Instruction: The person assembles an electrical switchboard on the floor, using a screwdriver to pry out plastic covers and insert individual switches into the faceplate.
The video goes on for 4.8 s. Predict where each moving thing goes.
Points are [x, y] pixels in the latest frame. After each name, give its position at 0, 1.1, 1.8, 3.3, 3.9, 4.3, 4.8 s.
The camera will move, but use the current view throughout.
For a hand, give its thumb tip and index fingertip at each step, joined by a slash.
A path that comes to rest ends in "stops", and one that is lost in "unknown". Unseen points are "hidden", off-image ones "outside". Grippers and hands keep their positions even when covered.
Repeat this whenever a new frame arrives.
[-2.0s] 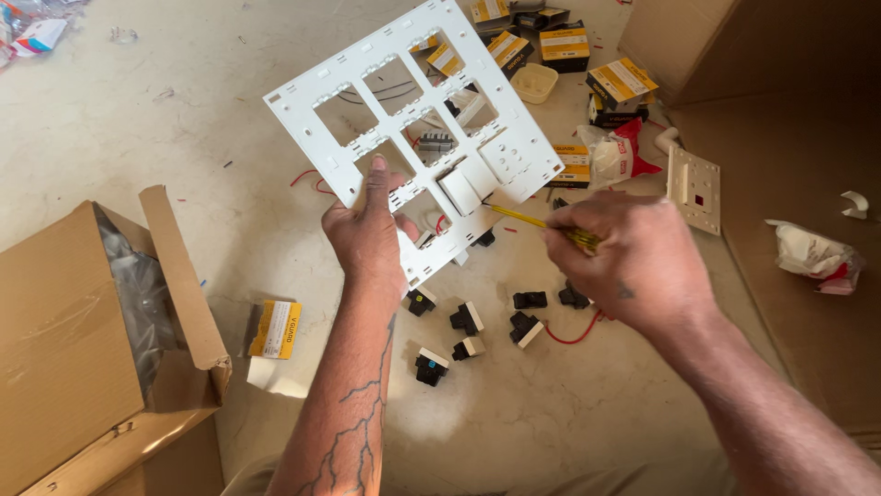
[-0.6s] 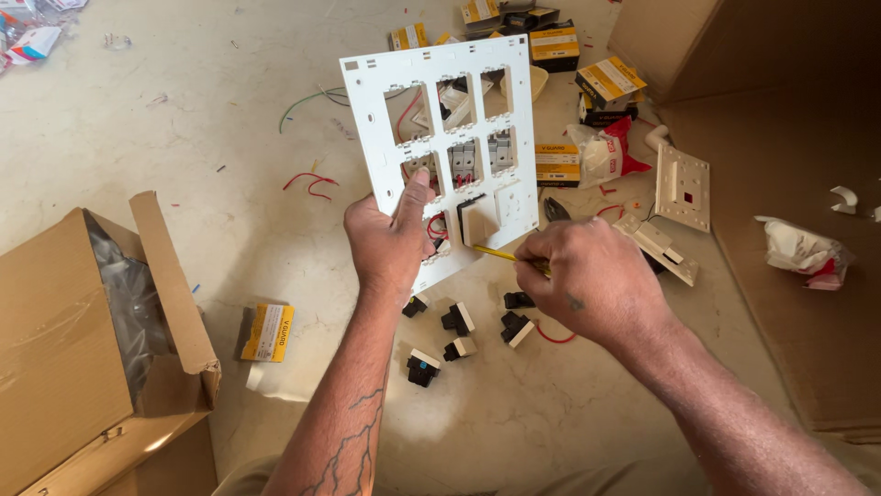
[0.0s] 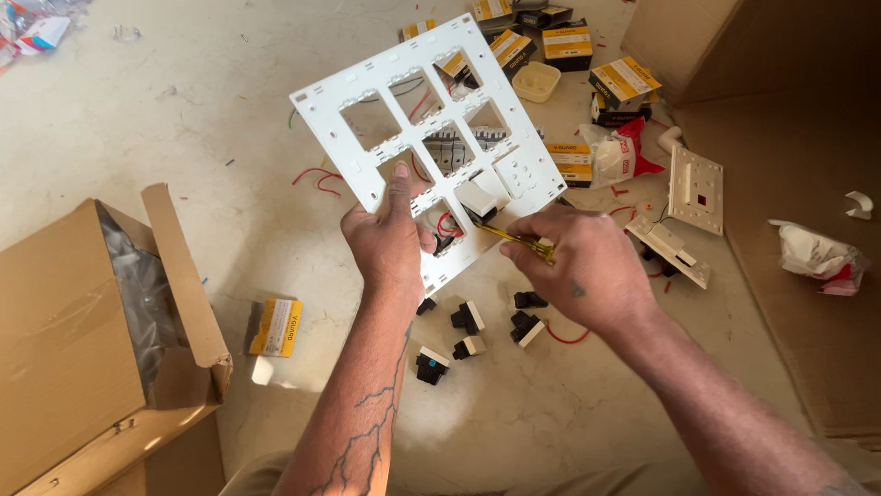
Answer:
white switchboard faceplate: [429, 152] [515, 166] [484, 131] [479, 131] [437, 125] [438, 124] [463, 128]
yellow screwdriver: [523, 241] [526, 278] [549, 260] [555, 181] [557, 183] [579, 183] [575, 202]
white socket module: [520, 172] hidden hidden [557, 168] [519, 174] [519, 178] [515, 194]
black and white switch with red wire: [491, 189] hidden [461, 207] [513, 198] [476, 201] [472, 211] [468, 210]
left hand: [403, 170]/[416, 188] [459, 213]/[445, 205] [439, 183]/[432, 181] [446, 165]/[453, 180] [406, 156]/[414, 175] [402, 153]/[410, 181] [422, 164]/[418, 189]
right hand: [508, 251]/[514, 234] [537, 299]/[546, 285] [554, 274]/[556, 258] [530, 203]/[537, 236] [573, 197]/[580, 183] [576, 192]/[590, 176] [570, 205]/[577, 195]

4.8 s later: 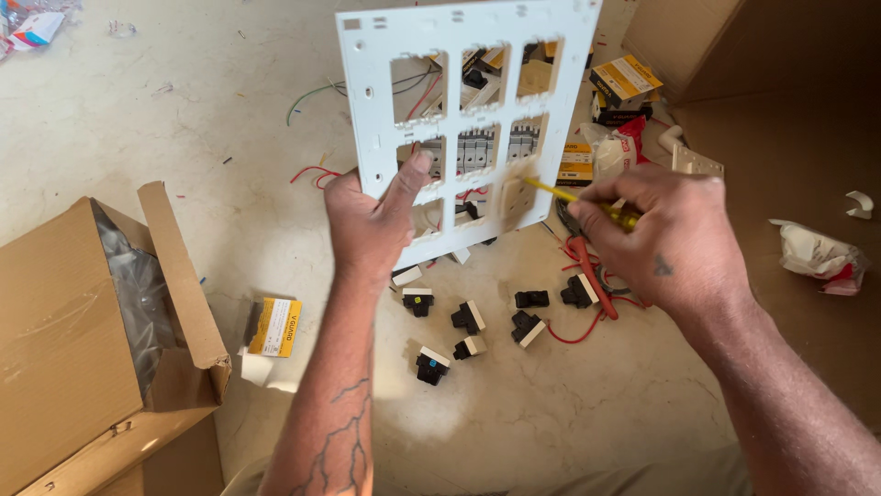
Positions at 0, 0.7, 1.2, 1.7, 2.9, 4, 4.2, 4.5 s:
white switchboard faceplate: [465, 127] [417, 133] [422, 130] [474, 136] [388, 122] [449, 140] [422, 132] [383, 135]
yellow screwdriver: [578, 201] [576, 218] [567, 216] [579, 233] [577, 187] [569, 226] [569, 210] [556, 186]
white socket module: [518, 193] [506, 177] [509, 176] [529, 199] [487, 144] [516, 199] [512, 176] [473, 139]
left hand: [424, 163]/[419, 188] [381, 159]/[383, 182] [383, 153]/[386, 167] [431, 161]/[429, 187] [352, 148]/[365, 170] [410, 160]/[413, 185] [400, 159]/[408, 188] [345, 165]/[363, 183]
right hand: [574, 204]/[580, 195] [582, 225]/[592, 216] [567, 222]/[578, 224] [574, 243]/[592, 235] [584, 198]/[587, 188] [576, 237]/[583, 228] [575, 219]/[578, 213] [566, 198]/[573, 189]

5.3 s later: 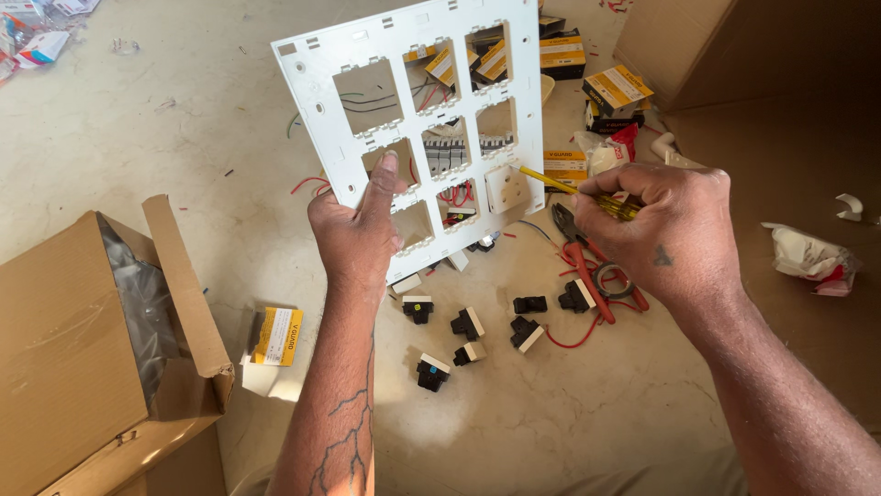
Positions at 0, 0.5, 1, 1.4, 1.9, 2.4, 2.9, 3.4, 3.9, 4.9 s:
white switchboard faceplate: [427, 135] [438, 143] [449, 147] [463, 166] [457, 178] [423, 158] [442, 167] [429, 172] [470, 184] [370, 170]
yellow screwdriver: [575, 192] [574, 200] [566, 208] [550, 228] [584, 218] [546, 207] [571, 210] [581, 162] [602, 139] [588, 204]
white socket module: [507, 187] [511, 199] [510, 205] [503, 226] [526, 233] [548, 239] [565, 237] [568, 195] [586, 173] [556, 206]
black and white switch with red wire: [460, 215] [463, 215] [463, 217] hidden hidden hidden [528, 269] [535, 242] [544, 210] [547, 271]
left hand: [390, 162]/[395, 184] [399, 166]/[402, 196] [411, 170]/[415, 197] [429, 183]/[426, 202] [425, 186]/[422, 204] [390, 174]/[394, 192] [401, 180]/[403, 193] [392, 184]/[398, 203] [418, 185]/[432, 213] [340, 194]/[366, 210]
right hand: [583, 199]/[591, 188] [580, 210]/[584, 201] [573, 221]/[577, 209] [556, 234]/[559, 226] [589, 245]/[592, 210] [536, 272]/[562, 212] [550, 269]/[571, 229] [552, 241]/[574, 184] [570, 208]/[579, 161] [556, 229]/[562, 207]

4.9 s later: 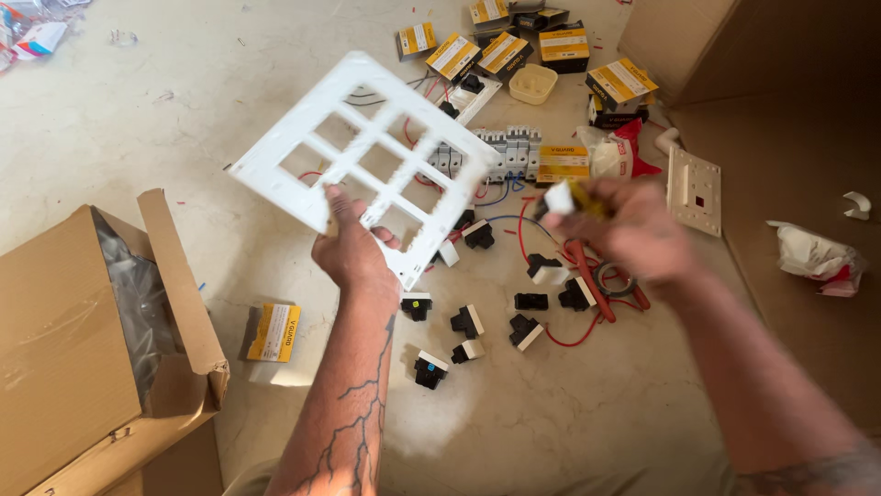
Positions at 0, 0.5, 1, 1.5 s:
white switchboard faceplate: [369, 165] [466, 136] [478, 150] [431, 149]
yellow screwdriver: [589, 201] [597, 198] [611, 119] [519, 282]
white socket module: [556, 204] [479, 281] stops
black and white switch with red wire: [546, 270] [516, 273] stops
left hand: [338, 189]/[365, 206] [389, 171]/[420, 191] [372, 163]/[412, 175] [333, 189]/[350, 122]
right hand: [556, 226]/[563, 204] [595, 158]/[571, 180] [605, 166]/[583, 165] [516, 290]/[511, 227]

